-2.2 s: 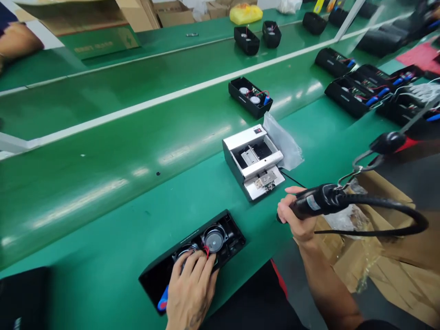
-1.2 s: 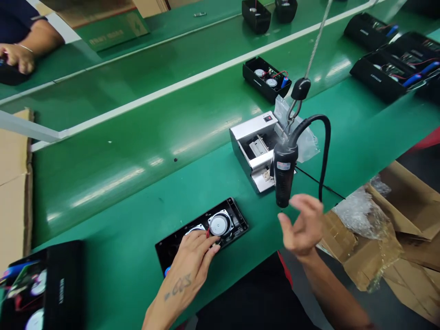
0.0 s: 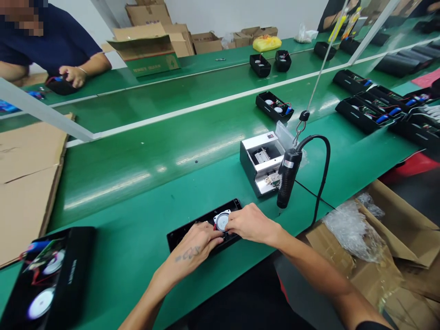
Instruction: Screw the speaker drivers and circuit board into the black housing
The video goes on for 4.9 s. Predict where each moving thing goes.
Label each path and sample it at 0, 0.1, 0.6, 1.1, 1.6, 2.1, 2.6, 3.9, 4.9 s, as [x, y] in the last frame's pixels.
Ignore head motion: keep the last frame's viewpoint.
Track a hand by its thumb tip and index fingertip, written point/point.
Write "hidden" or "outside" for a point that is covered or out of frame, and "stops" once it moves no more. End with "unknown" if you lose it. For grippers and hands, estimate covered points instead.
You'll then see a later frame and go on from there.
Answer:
black electric screwdriver: [288, 177] [288, 177] [288, 177] [288, 177] [288, 177] [288, 177] [292, 190] [207, 269] [197, 295]
black speaker housing with drivers: [206, 232] [205, 233] [206, 232] [206, 230] [206, 231] [206, 232] [212, 231] [222, 225] [223, 225]
left hand: [221, 239]/[225, 237] [221, 238]/[226, 237] [220, 235]/[227, 232] [221, 235]/[227, 236] [221, 235]/[227, 235] [210, 242]/[213, 233] [202, 250]/[201, 246] [217, 241]/[212, 239] [217, 242]/[213, 241]
right hand: [229, 229]/[227, 231] [229, 229]/[228, 231] [225, 229]/[227, 226] [227, 231]/[226, 229] [228, 231]/[225, 231] [244, 209]/[241, 205] [275, 190]/[279, 182] [223, 273]/[191, 264] [194, 298]/[185, 294]

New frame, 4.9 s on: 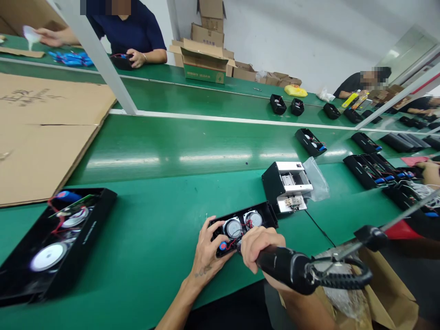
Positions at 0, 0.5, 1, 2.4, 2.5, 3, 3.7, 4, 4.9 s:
black electric screwdriver: [278, 263] [284, 266] [310, 243] [288, 239] [291, 237] [308, 240] [310, 219] [310, 199] [310, 199]
left hand: [231, 244]/[229, 241] [232, 244]/[228, 241] [231, 242]/[227, 240] [230, 242]/[226, 239] [230, 243]/[227, 238] [227, 240]/[228, 243] [237, 230]/[241, 225] [236, 224]/[240, 228] [227, 240]/[229, 247]
right hand: [282, 262]/[252, 266] [288, 267]/[256, 268] [339, 251]/[289, 240] [313, 242]/[267, 240] [320, 241]/[271, 237] [339, 245]/[286, 235] [323, 215]/[303, 202] [268, 223]/[269, 222] [246, 224]/[251, 233]

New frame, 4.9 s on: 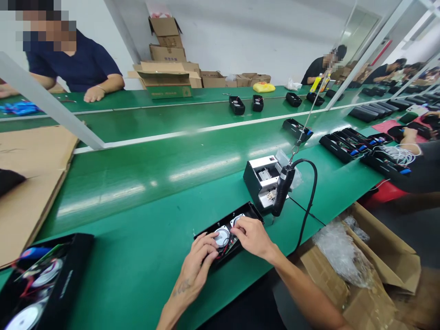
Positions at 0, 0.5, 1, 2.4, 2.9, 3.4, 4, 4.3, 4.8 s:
green circuit board: hidden [233, 247] hidden [230, 235] [226, 221] [226, 222] [230, 221] [230, 221] [226, 223]
left hand: [214, 252]/[218, 257] [217, 251]/[217, 257] [212, 249]/[224, 244] [215, 237]/[219, 230] [215, 211]/[220, 206] [217, 212]/[223, 210] [226, 224]/[233, 219] [226, 223]/[232, 221] [225, 225]/[227, 223]
right hand: [234, 229]/[239, 237] [237, 248]/[235, 238] [233, 241]/[231, 244] [230, 231]/[229, 238] [227, 217]/[222, 219] [229, 240]/[227, 220] [229, 221]/[226, 220] stops

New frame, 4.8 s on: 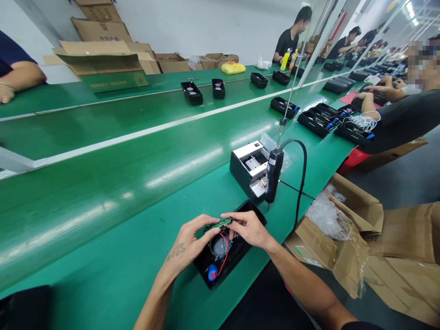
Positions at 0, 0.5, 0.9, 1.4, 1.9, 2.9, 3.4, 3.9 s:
black electric screwdriver: [274, 175] [274, 175] [279, 183] [291, 166] [269, 153] [243, 164] [237, 164] [236, 165]
green circuit board: [219, 224] [218, 224] [220, 227] [217, 228] [208, 225] [209, 232] stops
left hand: [219, 227]/[221, 224] [217, 230]/[213, 217] [219, 234]/[216, 221] [213, 224]/[216, 212] [204, 217]/[205, 207] [199, 221]/[202, 221] [197, 220]/[198, 221] [195, 220]/[196, 222]
right hand: [224, 222]/[218, 218] [275, 184]/[287, 171] [277, 183]/[273, 177] [341, 145]/[289, 145] [309, 131]/[260, 138] [274, 137]/[236, 153] [268, 140]/[227, 156] [269, 141]/[230, 163]

